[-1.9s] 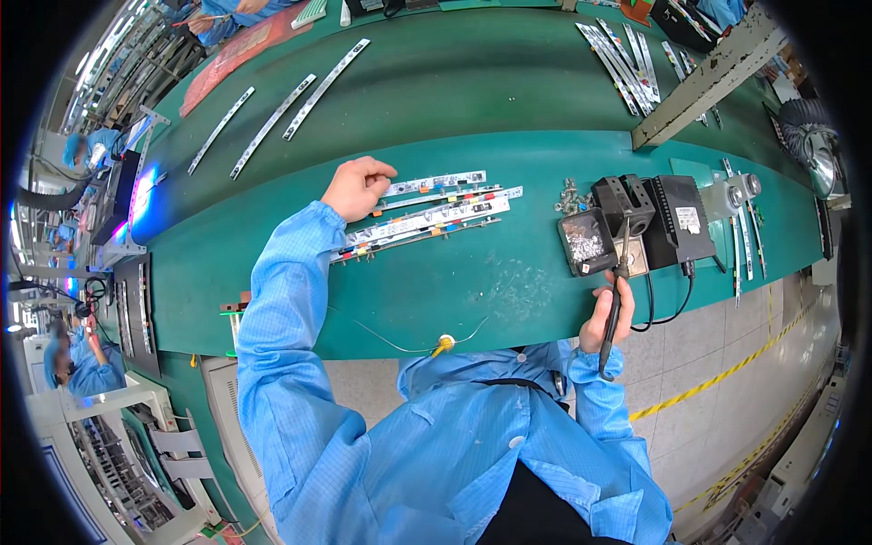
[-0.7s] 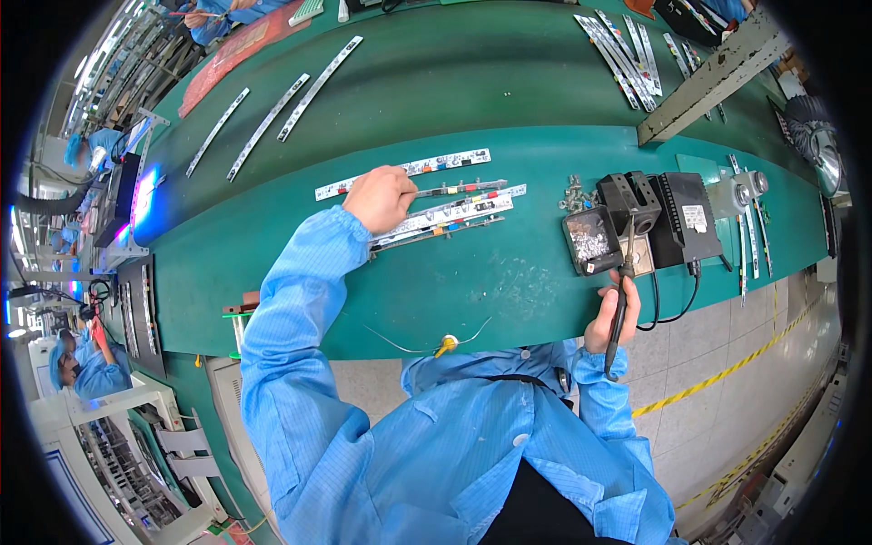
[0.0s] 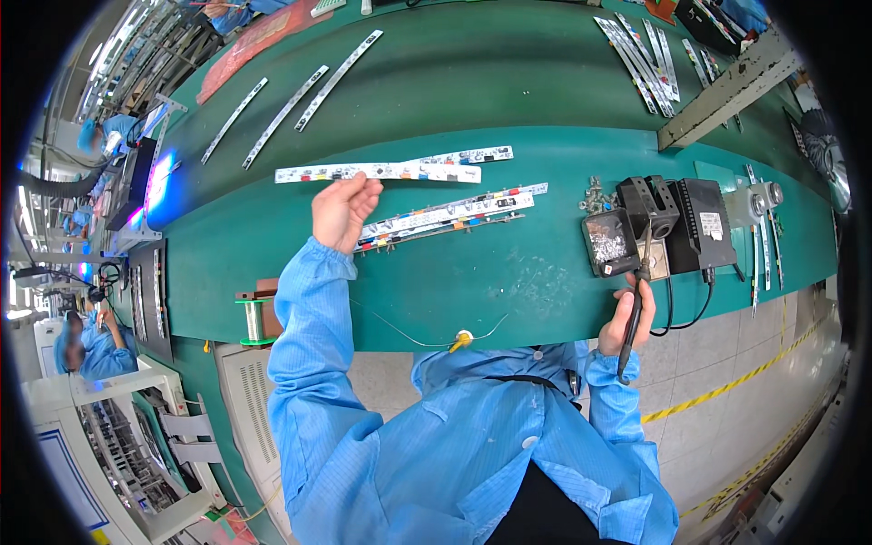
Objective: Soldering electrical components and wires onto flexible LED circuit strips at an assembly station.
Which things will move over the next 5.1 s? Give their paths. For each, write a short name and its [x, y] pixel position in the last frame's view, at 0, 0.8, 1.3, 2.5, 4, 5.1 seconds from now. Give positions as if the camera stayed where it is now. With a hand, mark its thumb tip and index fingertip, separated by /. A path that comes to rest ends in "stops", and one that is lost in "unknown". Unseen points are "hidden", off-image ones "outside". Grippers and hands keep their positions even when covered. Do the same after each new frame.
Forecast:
white LED circuit strip: [379, 172] [443, 192] [447, 189] [432, 175] stops
white LED circuit strip: [439, 217] [439, 217] [439, 217] [439, 217] [393, 180] [430, 187]
white LED circuit strip: [461, 203] [461, 203] [461, 203] [461, 203] [461, 203] [466, 222]
left hand: [357, 174]/[364, 176] [332, 186]/[333, 185] [355, 199]/[354, 198] [343, 195]/[343, 192] [384, 186]/[389, 194] [427, 228]/[430, 220]

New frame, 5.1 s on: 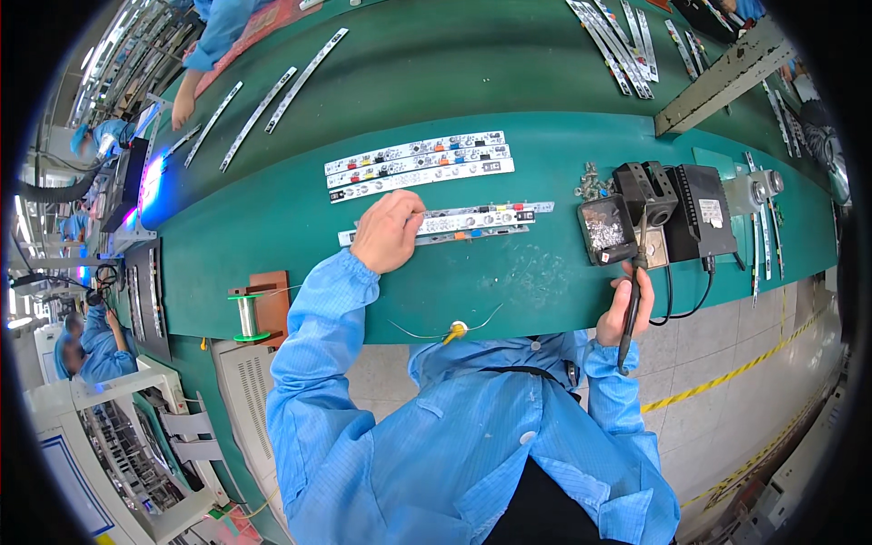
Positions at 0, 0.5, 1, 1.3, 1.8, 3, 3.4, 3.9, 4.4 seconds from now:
soldering iron with black handle: [638, 281] [636, 281] [636, 280] [637, 279] [633, 273] [576, 313] [562, 277] [572, 268] [614, 284]
thin silver solder wire: [420, 337] [420, 337] [420, 337] [420, 337] [420, 337] [395, 336] [392, 342] [393, 329] hidden
white LED circuit strip: [456, 210] [457, 209] [451, 199] stops
white LED circuit strip: [439, 237] [439, 237] [439, 237] [439, 237] [446, 272] [464, 281] [464, 281] [461, 257] [549, 248]
left hand: [418, 218]/[421, 209] [424, 217]/[421, 210] [414, 206]/[413, 201] [420, 247]/[423, 237] [439, 268]/[442, 259] [515, 355]/[522, 343] [493, 352]/[497, 341] [493, 338]/[496, 323] [547, 229]/[556, 214]
right hand: [624, 286]/[638, 268] [624, 284]/[638, 267] [624, 285]/[638, 267] [625, 284]/[639, 266] [620, 276]/[634, 258] [555, 352]/[565, 318] [553, 293]/[549, 281] [555, 290]/[560, 269] [586, 304]/[616, 288]

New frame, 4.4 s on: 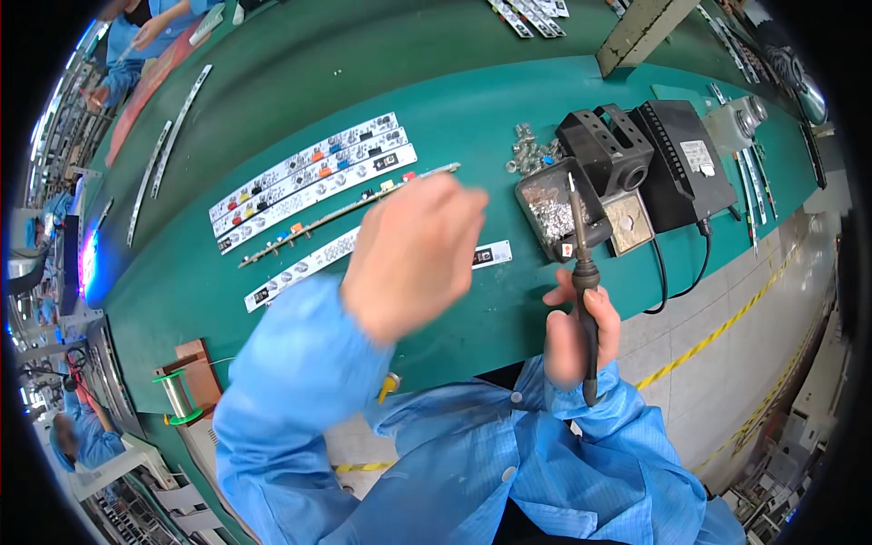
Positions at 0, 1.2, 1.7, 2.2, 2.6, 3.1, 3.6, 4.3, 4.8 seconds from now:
soldering iron with black handle: [586, 283] [521, 259] [503, 261] [518, 269] [528, 263] [534, 263] [524, 261] [548, 261] [523, 266]
white LED circuit strip: [480, 256] [372, 284] [376, 296] [383, 311] [384, 305] [402, 307] [391, 307] [448, 295] [406, 306]
small metal spring: hidden hidden hidden [371, 296] [364, 291] [391, 300] hidden hidden [417, 296]
left hand: [472, 231]/[479, 206] [341, 290]/[346, 281] [352, 283]/[357, 267] [359, 310]/[363, 300] [358, 303]/[357, 292] [385, 306]/[385, 297] [356, 302]/[359, 294] [402, 304]/[404, 295] [393, 308]/[404, 301]
right hand: [552, 316]/[589, 292] [508, 290]/[505, 256] [502, 282]/[484, 253] [511, 288]/[500, 271] [505, 294]/[516, 257] [510, 302]/[522, 261] [506, 304]/[515, 264] [532, 298]/[546, 256] [504, 308]/[514, 265]

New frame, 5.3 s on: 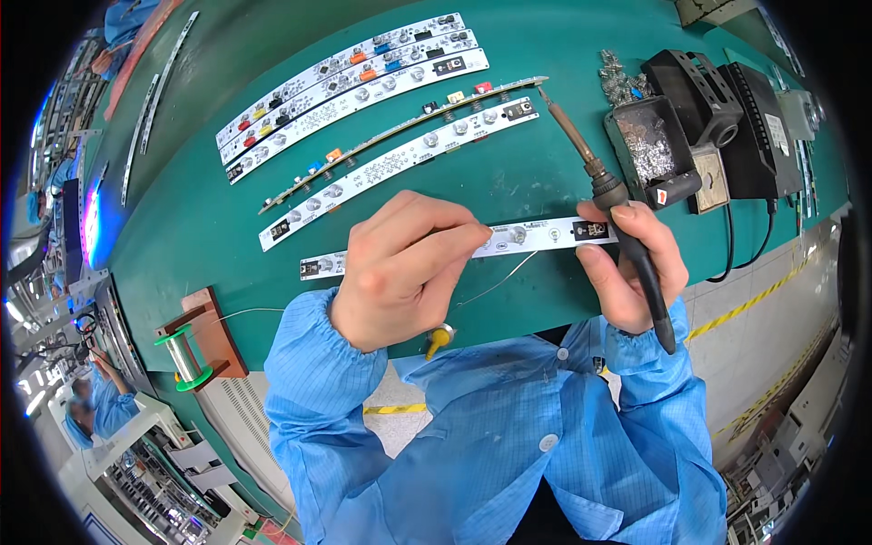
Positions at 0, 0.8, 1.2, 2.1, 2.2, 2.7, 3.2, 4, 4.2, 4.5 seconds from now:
soldering iron with black handle: [618, 206] [621, 204] [624, 201] [653, 207] [652, 208] [658, 199] [664, 204] [661, 190] [660, 196] [648, 194]
white LED circuit strip: [469, 241] [468, 243] [471, 240] [499, 243] [506, 240] [502, 238] [490, 241] [477, 234] [508, 231] [510, 228]
small metal spring: hidden hidden hidden hidden [601, 65] [573, 48] [578, 52] [568, 181] [559, 230] [578, 225]
left hand: [456, 241]/[477, 235] [467, 253]/[482, 242] [466, 256]/[478, 240] [586, 49]/[595, 49] [585, 57]/[594, 56] [558, 33]/[566, 31] [550, 46]/[561, 35] [458, 182]/[503, 174] [501, 242]/[542, 234] [536, 230]/[568, 225]

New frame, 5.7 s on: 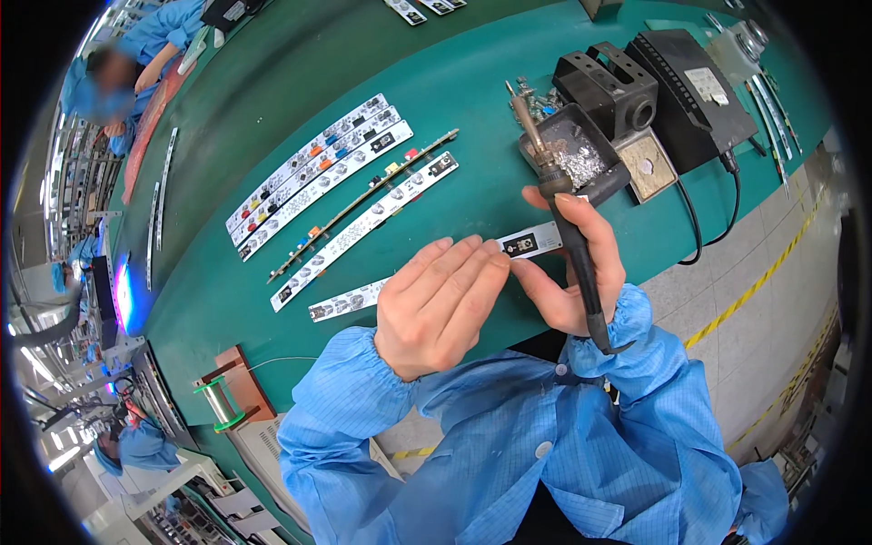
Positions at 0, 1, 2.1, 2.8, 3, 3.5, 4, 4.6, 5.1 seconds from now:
soldering iron with black handle: [563, 207] [561, 218] [555, 224] [548, 251] [512, 222] [505, 212] [502, 217] stops
thin silver solder wire: [286, 358] [286, 358] [337, 393] [337, 384] [320, 367] [294, 349] [298, 356] [354, 380] [354, 380]
white LED circuit strip: [440, 268] [431, 281] [422, 271] [391, 289] [385, 295] [386, 286] [391, 302] stops
left hand: [479, 280]/[495, 258] [368, 322]/[370, 306] [475, 355]/[476, 352] [473, 358]/[474, 352] [417, 319]/[409, 317] [371, 322]/[340, 300] [373, 342]/[350, 324] [355, 320]/[352, 311] [350, 326]/[351, 319]
right hand: [523, 264]/[556, 194] [549, 247]/[544, 210] [545, 257]/[538, 210] [530, 306]/[553, 259] [514, 252]/[487, 216] [509, 240]/[483, 210] [508, 249]/[480, 217] [510, 253]/[477, 222] [505, 255]/[474, 222]

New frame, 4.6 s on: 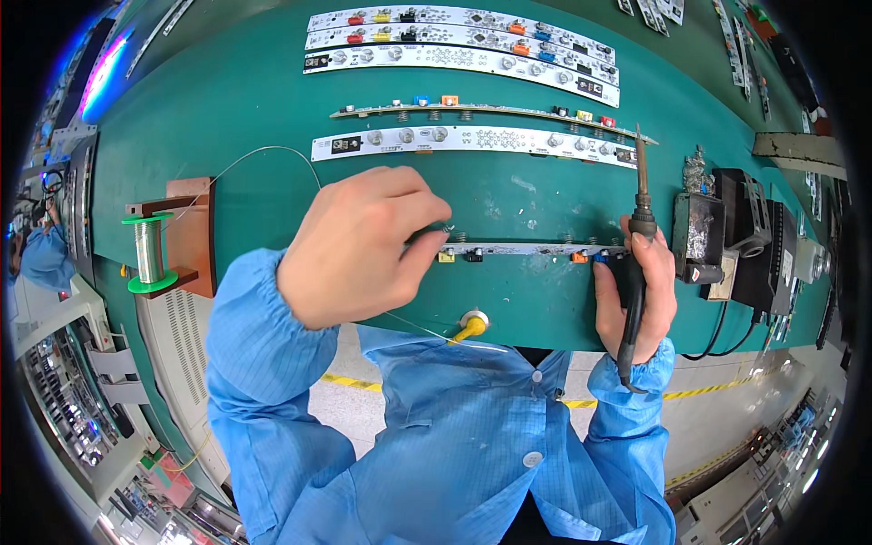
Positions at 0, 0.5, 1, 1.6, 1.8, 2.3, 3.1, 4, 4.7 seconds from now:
soldering iron with black handle: [640, 243] [639, 243] [734, 320] [732, 311] [733, 306] [672, 246] [667, 247] [647, 320] [610, 341]
thin silver solder wire: [402, 320] [402, 320] [402, 320] [402, 320] [402, 320] [355, 290] [356, 258] [395, 269] [396, 265]
white LED circuit strip: [497, 249] [498, 250] [558, 249] [558, 249] [558, 249] [510, 247] [508, 228] stops
left hand: [434, 235]/[436, 224] [411, 237]/[416, 229] [533, 191]/[541, 191] [701, 134]/[703, 133] [639, 190]/[653, 177] [478, 357]/[501, 345] [475, 281]/[490, 256] [521, 289]/[517, 292] [530, 275]/[519, 284]
right hand: [609, 266]/[634, 231] [603, 265]/[633, 230] [657, 316]/[740, 335] [662, 314]/[742, 327] [666, 310]/[744, 319] [627, 265]/[676, 231] [631, 263]/[663, 232] [621, 360]/[656, 331] [599, 332]/[606, 333]

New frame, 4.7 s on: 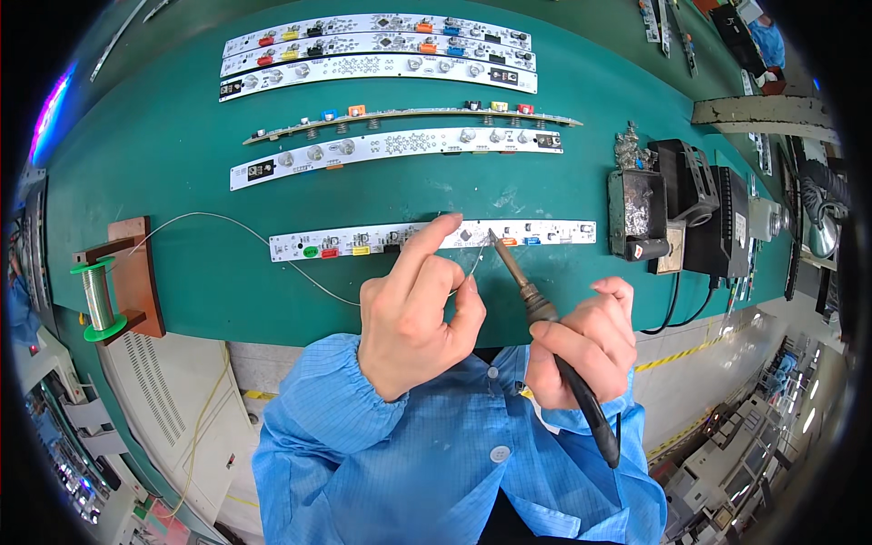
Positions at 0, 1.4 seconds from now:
soldering iron with black handle: [552, 334] [644, 272]
thin silver solder wire: [320, 286] [366, 275]
white LED circuit strip: [433, 236] [451, 223]
left hand: [460, 277]/[448, 289] [520, 262]/[517, 267]
right hand: [539, 327]/[545, 327] [660, 282]/[654, 262]

